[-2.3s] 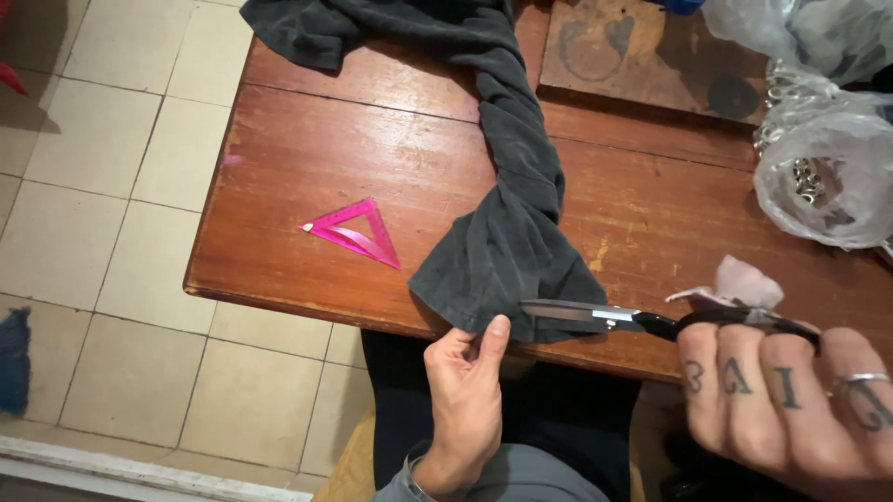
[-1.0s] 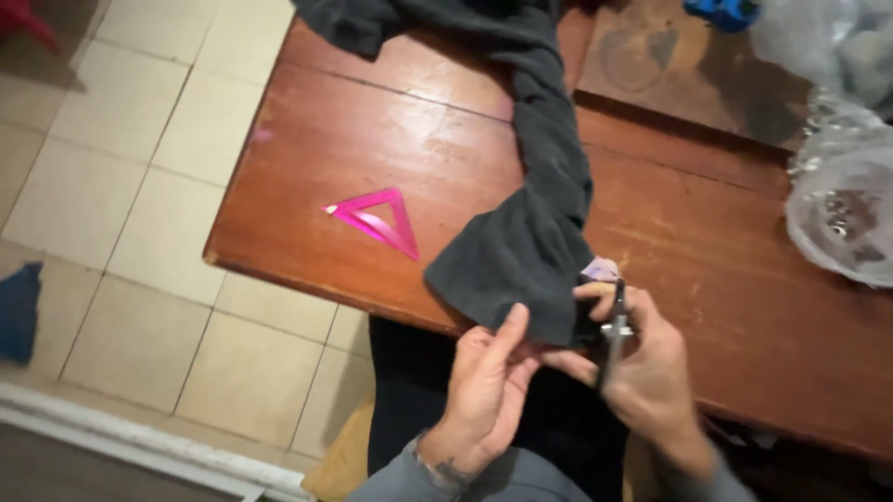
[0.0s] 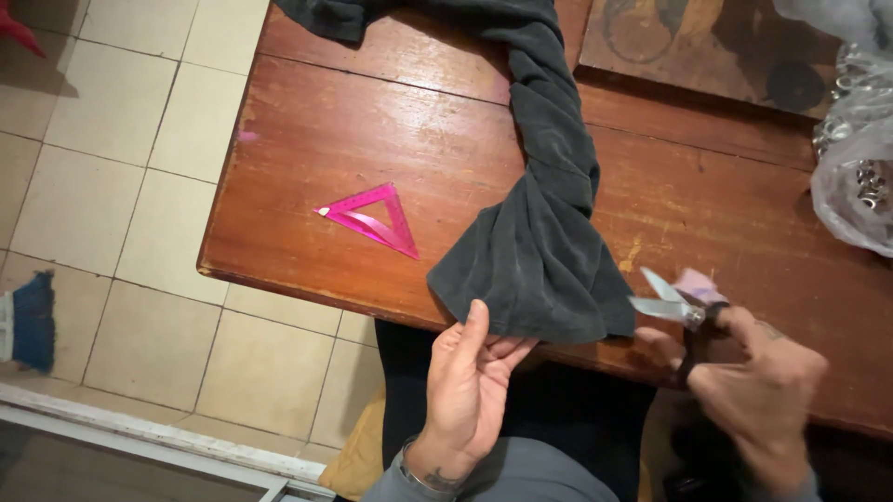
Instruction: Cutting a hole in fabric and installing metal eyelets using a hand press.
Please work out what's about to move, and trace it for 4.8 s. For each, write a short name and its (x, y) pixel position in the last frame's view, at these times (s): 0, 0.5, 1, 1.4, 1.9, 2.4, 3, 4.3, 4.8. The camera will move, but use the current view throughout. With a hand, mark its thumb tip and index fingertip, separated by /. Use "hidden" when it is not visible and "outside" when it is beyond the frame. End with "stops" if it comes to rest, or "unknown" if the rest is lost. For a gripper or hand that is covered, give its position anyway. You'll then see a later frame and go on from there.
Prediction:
dark gray garment: (554, 151) (552, 142) (547, 139) (551, 138) (541, 137) (573, 114) outside outside outside
black-handled scissors: (694, 315) (709, 329) (679, 324) (680, 325) (667, 347) outside outside outside outside
blue hand press on wooden base: outside outside outside outside outside outside outside outside (747, 123)
left hand: (471, 306)/(510, 306) (489, 311)/(501, 298) (511, 320)/(527, 309) (521, 324)/(536, 331) (520, 324)/(530, 346) (482, 305)/(484, 280) (439, 265)/(385, 199) (486, 159)/(417, 74) outside
right hand: (655, 335)/(706, 323) (747, 368)/(765, 326) (771, 338)/(774, 315) (777, 336)/(763, 307) (732, 330)/(722, 349) (878, 359)/outside (878, 372)/outside (689, 9)/(664, 40) (671, 202)/(671, 188)

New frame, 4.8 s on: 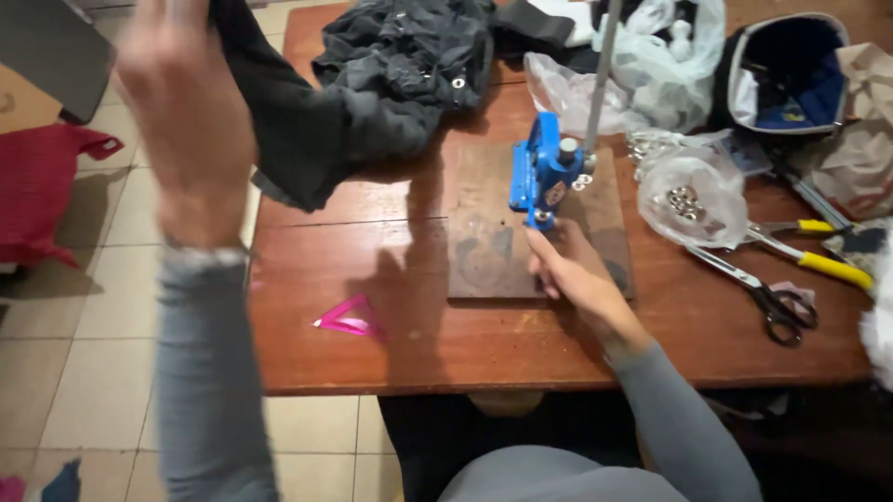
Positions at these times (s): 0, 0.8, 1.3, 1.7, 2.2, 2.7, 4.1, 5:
dark gray garment: (356, 112) (366, 159) (434, 186) (438, 211) (410, 188) (455, 192) (437, 163) (426, 188)
pink triangle ruler: (352, 318) (352, 318) (334, 311) stops
left hand: (265, 93)/(217, 11) (450, 309)/(442, 334) (355, 335)/(336, 301) (582, 423)/(523, 315) (475, 317)/(485, 295) (577, 447)/(587, 384) (532, 303)/(533, 280) (543, 287)/(544, 296)
right hand: (533, 231)/(540, 223) (488, 304)/(476, 261) (654, 373)/(666, 353) (680, 360)/(663, 324) (528, 352)/(540, 288) (605, 431)/(592, 401) (607, 316)/(607, 316) (597, 290)/(583, 305)

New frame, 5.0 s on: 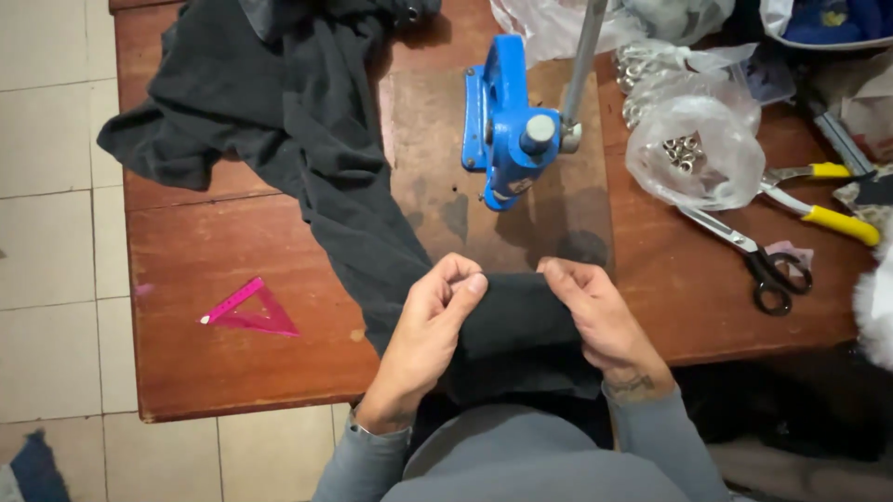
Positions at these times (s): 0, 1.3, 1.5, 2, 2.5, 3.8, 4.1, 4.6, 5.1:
dark gray garment: (321, 160) (323, 178) (327, 179) (329, 188) (333, 189) (336, 175) (335, 163) (336, 168) (333, 175)
left hand: (481, 281)/(484, 289) (460, 185)/(453, 191) (464, 187)/(454, 183) (462, 175)/(461, 179) (464, 177)/(459, 175) (509, 218)/(502, 179) (505, 213)/(493, 175) (506, 218)/(496, 180) (507, 222)/(502, 187)
right hand: (550, 264)/(535, 282) (516, 177)/(506, 183) (514, 178)/(508, 178) (533, 168)/(516, 166) (515, 172)/(508, 163) (524, 168)/(524, 149) (597, 121)/(603, 108) (590, 133)/(605, 125) (546, 194)/(556, 190)

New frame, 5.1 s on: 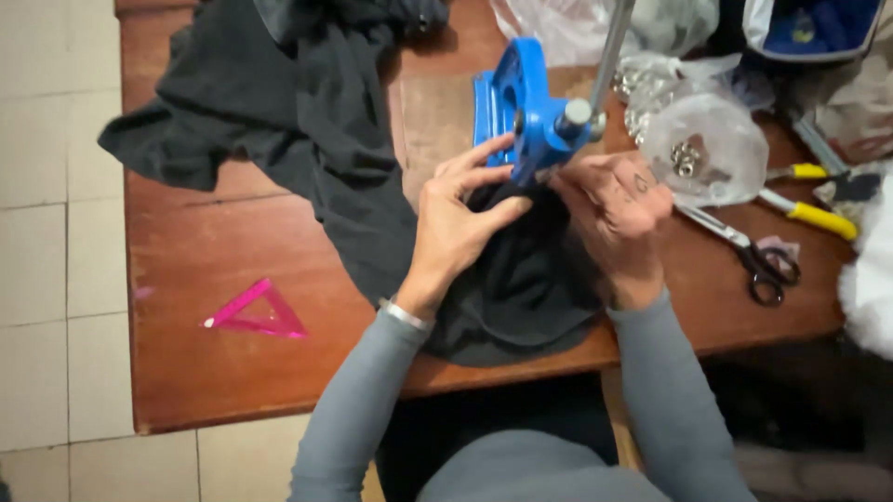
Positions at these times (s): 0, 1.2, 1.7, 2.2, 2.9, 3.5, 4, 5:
dark gray garment: (346, 160) (334, 144) (328, 150) (332, 149) (329, 155) (333, 155) (336, 150) (342, 140)
clear plastic bag of eyelets: (703, 148) (718, 104) (702, 61) (723, 77) stops
left hand: (520, 205)/(515, 171) (510, 284)/(523, 271) (501, 288)/(511, 271) (508, 288)/(519, 270) (485, 211)/(485, 212) (470, 162)/(472, 172) (477, 157)/(463, 155) (518, 181)/(517, 156)
right hand: (560, 174)/(572, 169) (671, 140)/(676, 132) (680, 82)/(678, 61) (524, 177)/(536, 165) (551, 204)/(548, 192) (542, 152)/(533, 155) (532, 145)/(537, 142) (531, 148)/(534, 143)

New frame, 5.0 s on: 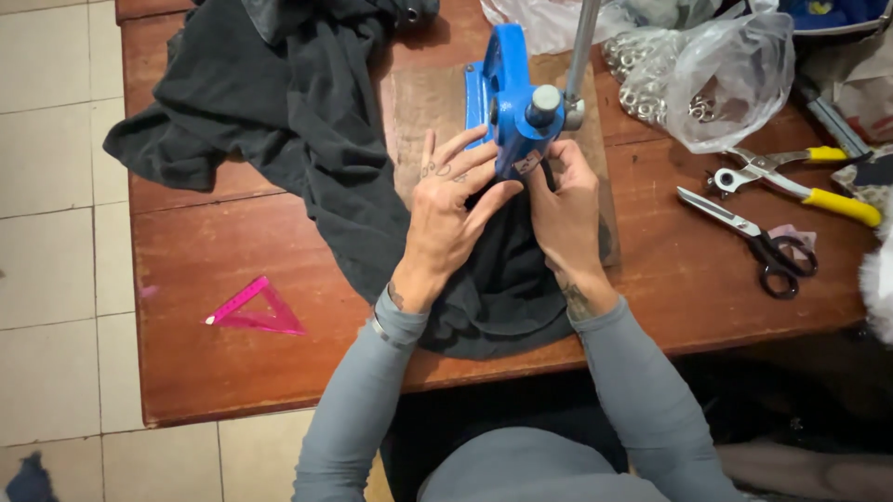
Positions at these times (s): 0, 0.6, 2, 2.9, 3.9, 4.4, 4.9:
dark gray garment: (339, 153) (342, 158) (327, 156) (323, 161) (305, 140) (308, 134) (312, 129)
silver ring washer: (549, 193) (549, 193) (516, 180) (498, 176) (508, 171) hidden hidden
left hand: (513, 191)/(511, 165) (518, 193)/(506, 165) (509, 195)/(505, 155) stops
right hand: (526, 158)/(530, 153) (591, 152)/(613, 136) (523, 181)/(531, 174) (510, 184)/(506, 149) outside unknown

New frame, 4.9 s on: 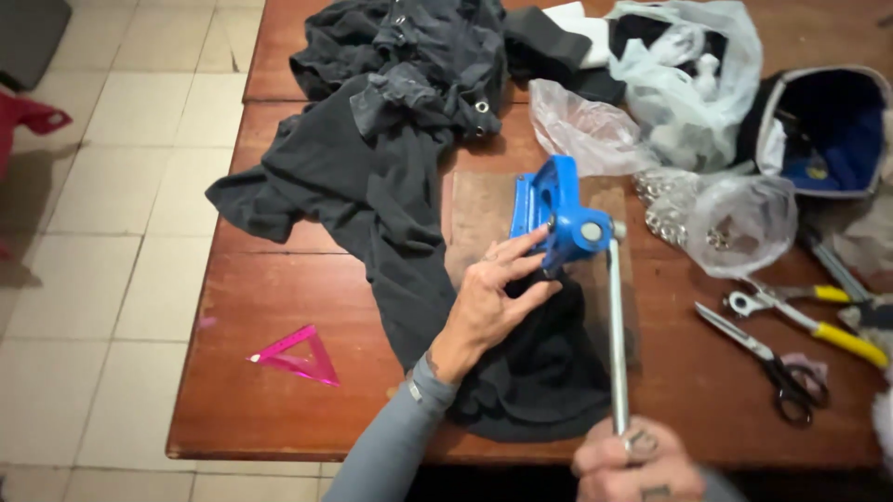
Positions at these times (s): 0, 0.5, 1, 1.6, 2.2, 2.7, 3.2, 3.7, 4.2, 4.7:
dark gray garment: (391, 209) (398, 248) (395, 236) (409, 252) (397, 232) (403, 237) (408, 239) (413, 244) (404, 238) (406, 238)
blue hand press on wooden base: (561, 218) (579, 254) (570, 247) stops
silver metal eyelet: (551, 274) (551, 274) (569, 358) outside (551, 387) (551, 387) (551, 387) (551, 387) (587, 355) (582, 350)
left hand: (552, 291)/(550, 259) (564, 334)/(547, 263) (508, 268)/(518, 272) (538, 460)/(533, 439) (502, 347)/(497, 348) (496, 337)/(494, 337) (499, 347)/(497, 346) (514, 348)/(512, 348) (506, 314)/(508, 326) (525, 322)/(519, 332)
right hand: outside/(686, 496) (670, 122)/(655, 103) (589, 264)/(572, 243) outside/(643, 494) (735, 285)/(736, 270) (735, 242)/(738, 229) (560, 293)/(570, 285) (572, 363)/(568, 323) (582, 319)/(569, 321) (578, 316)/(566, 315)

